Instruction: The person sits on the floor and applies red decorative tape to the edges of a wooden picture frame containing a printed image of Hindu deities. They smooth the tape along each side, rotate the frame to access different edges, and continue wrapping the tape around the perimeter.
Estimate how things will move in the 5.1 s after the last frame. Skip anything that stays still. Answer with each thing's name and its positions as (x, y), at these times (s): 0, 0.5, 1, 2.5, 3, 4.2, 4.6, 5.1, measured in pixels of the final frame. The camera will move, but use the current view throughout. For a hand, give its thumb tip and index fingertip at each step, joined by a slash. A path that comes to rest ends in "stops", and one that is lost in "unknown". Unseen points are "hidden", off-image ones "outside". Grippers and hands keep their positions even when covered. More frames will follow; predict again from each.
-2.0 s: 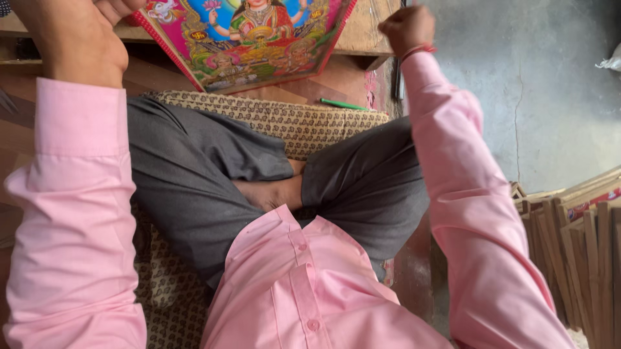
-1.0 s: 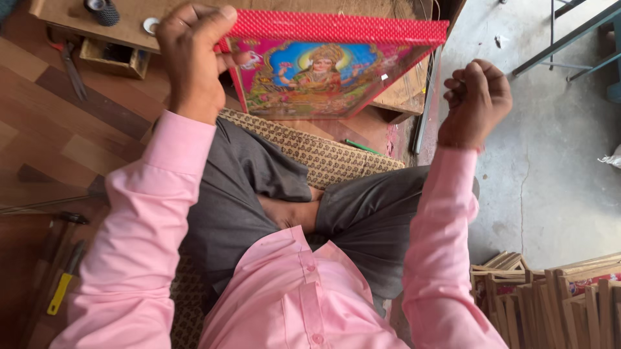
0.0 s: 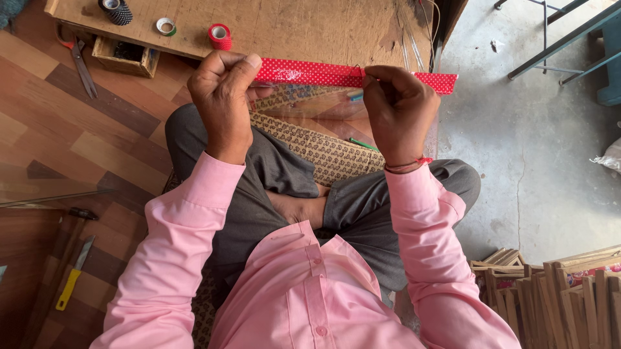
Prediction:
red-edged framed deity picture: (336, 89) (323, 92) (321, 92) (337, 85) (337, 84) (350, 90) (349, 87) (349, 82)
left hand: (250, 54)/(253, 65) (249, 56)/(250, 66) (249, 57)/(250, 67) (276, 36)/(271, 42) (270, 29)/(268, 33) (329, 67)/(336, 18) (398, 69)/(389, 1) (403, 35)/(379, 36)
right hand: (371, 80)/(369, 71) (352, 95)/(356, 89) (345, 80)/(355, 60) (337, 44)/(350, 49) (336, 28)/(350, 36) (351, 72)/(370, 14) (459, 53)/(448, 57) (458, 46)/(451, 46)

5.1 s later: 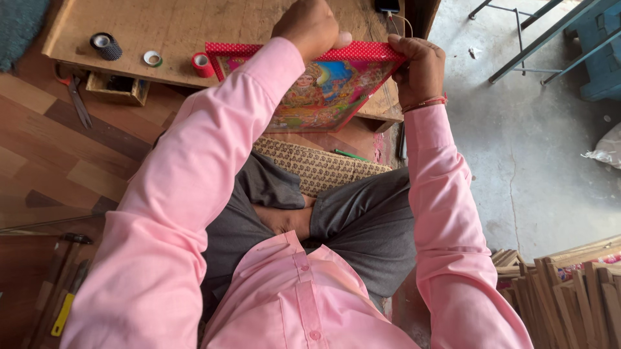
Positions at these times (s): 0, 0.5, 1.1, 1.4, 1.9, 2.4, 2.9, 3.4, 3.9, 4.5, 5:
red-edged framed deity picture: (307, 85) (305, 82) (302, 88) (298, 83) (297, 81) (300, 83) (298, 83) (300, 81) (301, 85) (265, 80) (256, 83)
left hand: (347, 37)/(327, 40) (338, 35)/(323, 26) (298, 72)/(295, 16) (295, 74)/(290, 10) (292, 67)/(295, 26) (294, 80)/(297, 26) (294, 78)/(296, 28) (293, 78)/(299, 28) (288, 70)/(290, 32) (290, 1)/(294, 1) (291, 22)/(282, 25)
right hand: (400, 42)/(395, 44) (355, 72)/(357, 52) (355, 74)/(374, 18) (398, 58)/(434, 22) (326, 56)/(323, 32) (400, 29)/(397, 47) (400, 30)/(398, 43) (359, 72)/(365, 42) (375, 65)/(381, 54) (288, 66)/(288, 59) (282, 74)/(283, 67)

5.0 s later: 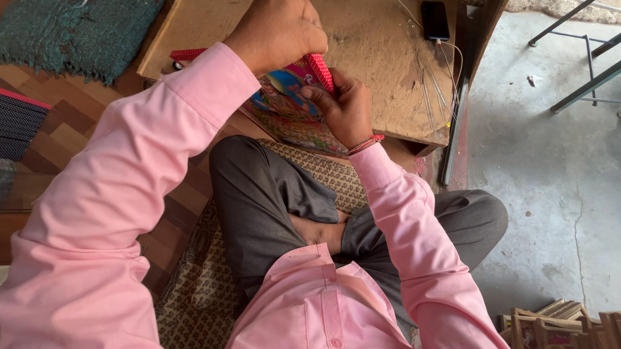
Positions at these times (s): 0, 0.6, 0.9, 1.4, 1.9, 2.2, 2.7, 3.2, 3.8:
red-edged framed deity picture: (283, 97) (278, 98) (271, 99) (333, 110) (339, 111) (335, 110) (332, 113) (336, 99) (338, 98)
left hand: (318, 45)/(311, 47) (297, 62)/(302, 27) (291, 60)/(297, 24) (313, 85)/(310, 63) (336, 85)/(336, 68) (284, 74)/(276, 58) (295, 85)/(271, 47) (343, 72)/(335, 63) (335, 75)/(349, 52)
right hand: (308, 91)/(309, 84) (302, 86)/(305, 72) (300, 55)/(322, 21) (430, 67)/(415, 75) (437, 74)/(414, 73) (436, 72)/(414, 77) (426, 63)/(421, 58) (302, 124)/(323, 126) (301, 126)/(316, 110)

